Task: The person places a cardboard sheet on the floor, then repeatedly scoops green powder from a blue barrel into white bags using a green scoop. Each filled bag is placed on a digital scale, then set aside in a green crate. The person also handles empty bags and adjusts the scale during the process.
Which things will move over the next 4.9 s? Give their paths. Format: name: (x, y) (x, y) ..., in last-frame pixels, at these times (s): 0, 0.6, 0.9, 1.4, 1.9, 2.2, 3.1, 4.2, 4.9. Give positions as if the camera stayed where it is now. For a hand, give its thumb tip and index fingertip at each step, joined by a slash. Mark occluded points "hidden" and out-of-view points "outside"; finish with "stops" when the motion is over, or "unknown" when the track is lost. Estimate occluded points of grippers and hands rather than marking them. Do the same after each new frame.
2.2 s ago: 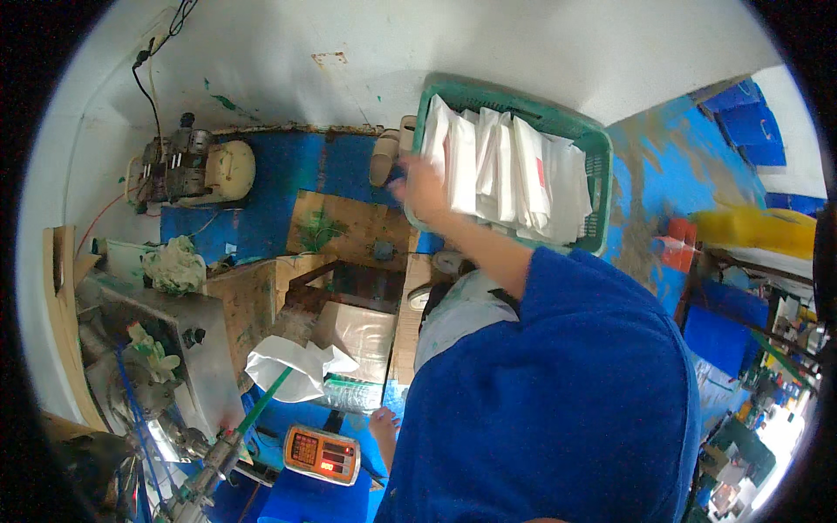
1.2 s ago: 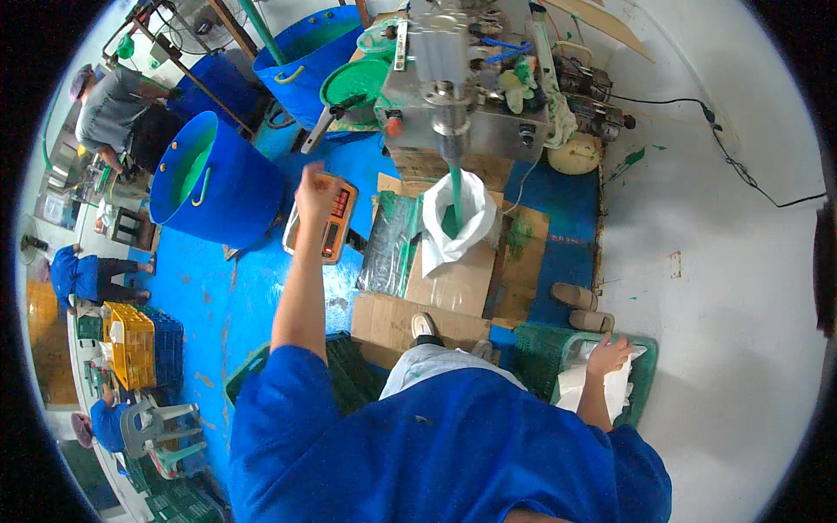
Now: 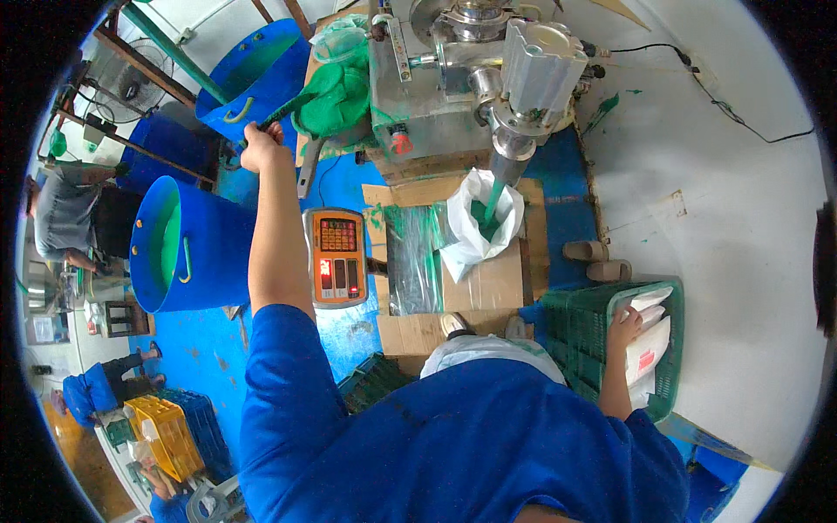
green scoop with dark handle: (311, 97) (298, 116) (306, 110) (476, 228) (466, 232) (455, 245) (333, 139) (365, 176) (365, 176)
white bag of green material: (483, 220) (483, 220) (483, 220) (483, 220) (483, 220) (483, 220) (492, 233) (454, 396) (342, 508)
left hand: (255, 115)/(267, 120) (247, 141)/(254, 145) (250, 133)/(259, 140) (460, 235)/(455, 228) (427, 237)/(428, 244) (398, 267)/(400, 274) (328, 156)/(319, 153) (411, 355)/(408, 370) (401, 447)/(401, 453)
right hand: (619, 308)/(629, 307) (615, 290)/(628, 281) (619, 280)/(632, 269) (619, 272)/(632, 262) (620, 268)/(632, 256) (612, 254)/(624, 242) (523, 184)/(527, 186) (468, 278)/(463, 264) (348, 456)/(340, 453)

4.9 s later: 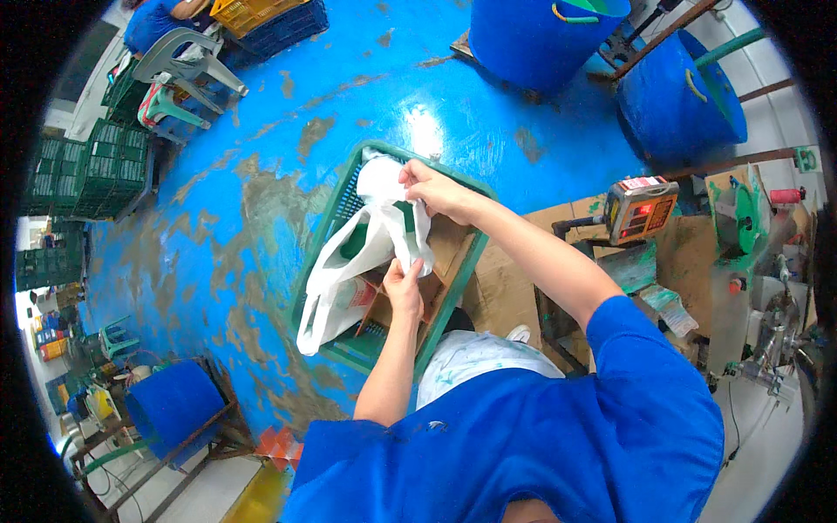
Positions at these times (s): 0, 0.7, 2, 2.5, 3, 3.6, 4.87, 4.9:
white bag of green material: (396, 216) (473, 173) stops
white bag with red label: hidden hidden (689, 307) (694, 298) (707, 304) (715, 335) (714, 353) (714, 353)
white bag with red label: hidden hidden hidden hidden hidden (597, 435) (625, 421) (637, 420)
left hand: (419, 258)/(411, 260) (362, 122)/(354, 116) (648, 230)/(641, 235) (664, 238)/(664, 229) (647, 266)/(648, 268) (596, 231)/(588, 212) (636, 289)/(635, 277) (647, 302)/(645, 289)
right hand: (406, 196)/(402, 185) (517, 204)/(524, 201) (664, 278)/(644, 278) (662, 293)/(652, 297) (686, 286)/(671, 283) (698, 276)/(683, 262) (643, 386)/(641, 406) (652, 383)/(654, 402)

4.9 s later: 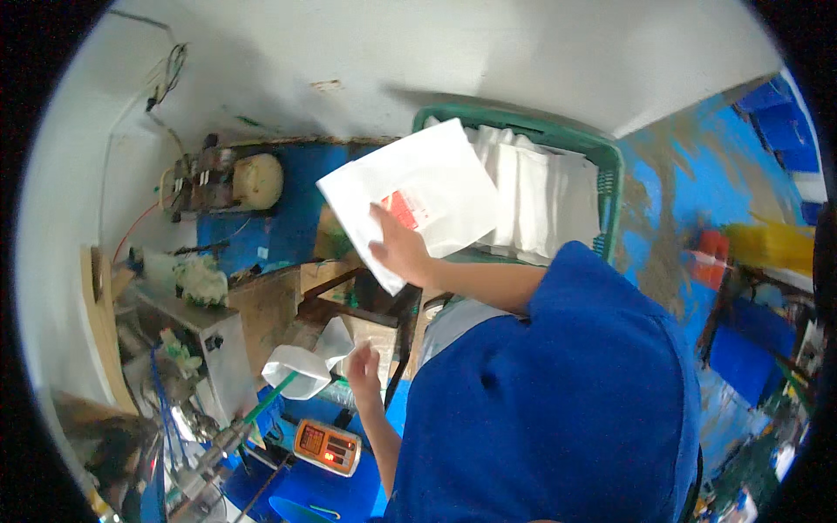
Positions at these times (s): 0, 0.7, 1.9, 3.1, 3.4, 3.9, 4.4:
white bag with red label: (409, 200) (178, 213) (236, 200) outside outside outside outside
left hand: (374, 353)/(367, 345) (140, 347)/(126, 327) (113, 327)/(84, 253) outside outside outside outside
right hand: (378, 245)/(377, 208) (285, 83)/(274, 89) unknown

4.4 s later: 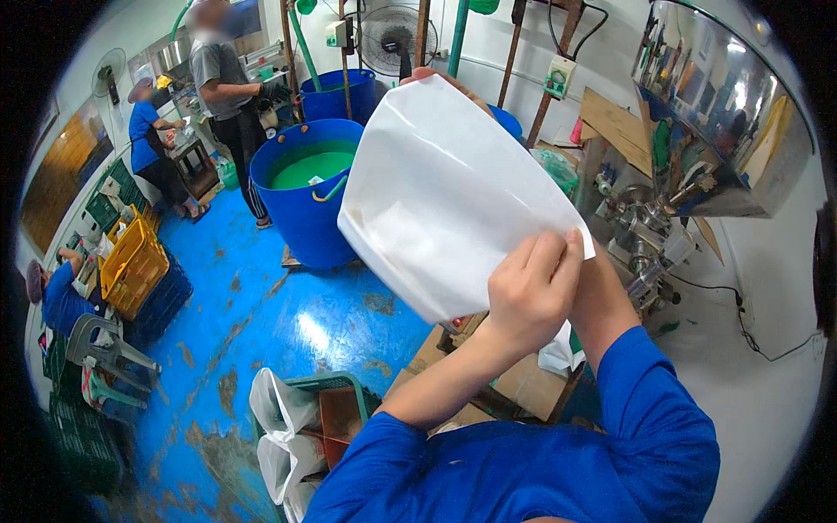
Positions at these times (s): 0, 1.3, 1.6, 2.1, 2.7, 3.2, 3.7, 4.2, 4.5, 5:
white bag with red label: (447, 199) (464, 217) (465, 216) (427, 232) (456, 247) (482, 249) (533, 219) (576, 246) (588, 246) (582, 247)
left hand: (561, 260)/(576, 235) (574, 226)/(578, 222) (569, 225)/(576, 218) (326, 192)/(318, 193) (341, 191)/(337, 186) (362, 187)/(365, 181) (441, 146)/(437, 132) (517, 115)/(512, 107) (534, 113)/(530, 108) (550, 119)/(544, 114)

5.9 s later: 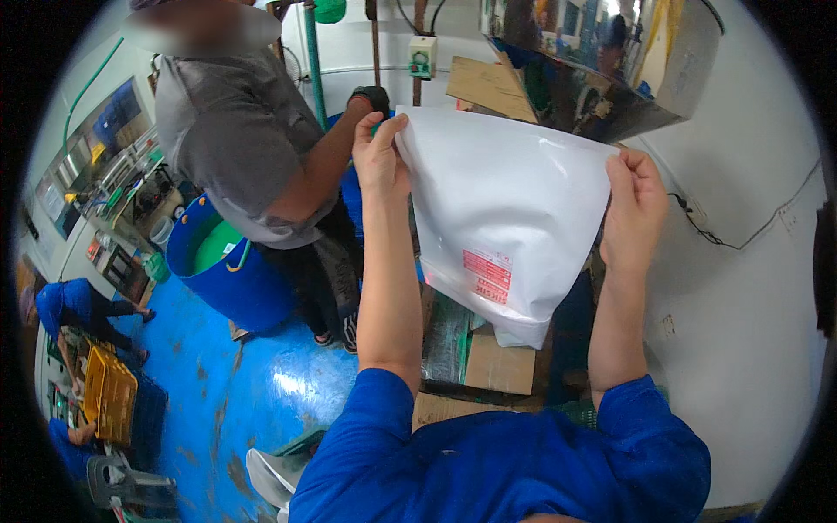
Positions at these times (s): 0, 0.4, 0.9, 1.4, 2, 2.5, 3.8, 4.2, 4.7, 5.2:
white bag with red label: (501, 218) (445, 256) (446, 248) (528, 254) (553, 247) (542, 253) (608, 392) (608, 392) hidden hidden
white bag with red label: hidden hidden hidden hidden hidden hidden (590, 447) (704, 379) (652, 216) (686, 285)
left hand: (400, 120)/(381, 114) (507, 212)/(529, 176) (485, 214)/(494, 179) (427, 195)/(382, 180) (456, 180)/(457, 176) (449, 181)/(451, 182) (591, 198)/(586, 204) (664, 325)/(662, 309) (552, 221)/(542, 192) (595, 343)/(549, 254)
right hand: (611, 158)/(607, 159) (559, 157)/(563, 163) (554, 166)/(558, 171) (630, 182)/(629, 183) (666, 203)/(665, 208) (652, 227)/(654, 220) (617, 451)/(598, 452) (685, 378)/(675, 383) (748, 267)/(753, 263) (692, 183)/(685, 165)

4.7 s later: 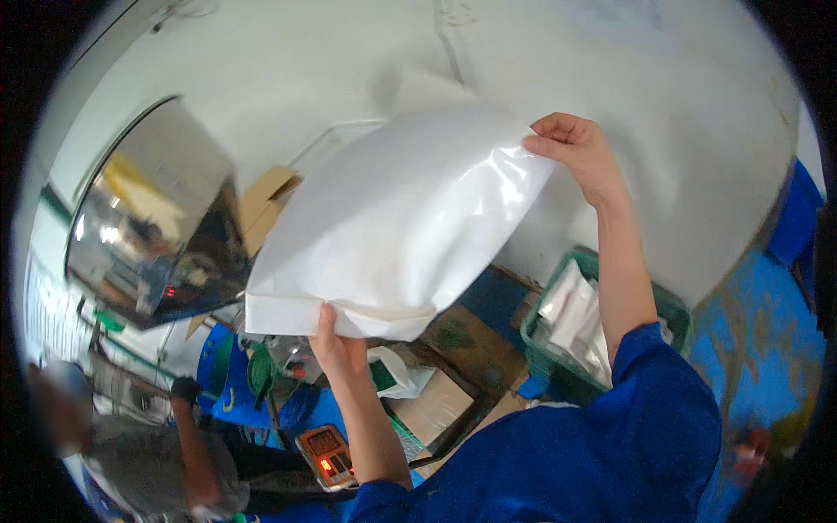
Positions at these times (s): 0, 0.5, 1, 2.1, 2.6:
white bag with red label: (390, 222) (380, 299) (350, 370) (292, 491) (287, 419)
left hand: (331, 311)/(319, 289) (419, 387)/(308, 364) (226, 393)/(224, 387) (287, 418)/(265, 414) (254, 473)/(241, 474)
right hand: (526, 139)/(534, 126) (245, 250)/(260, 221) (290, 212)/(301, 200) (245, 401)/(240, 397) (244, 348)/(245, 351)

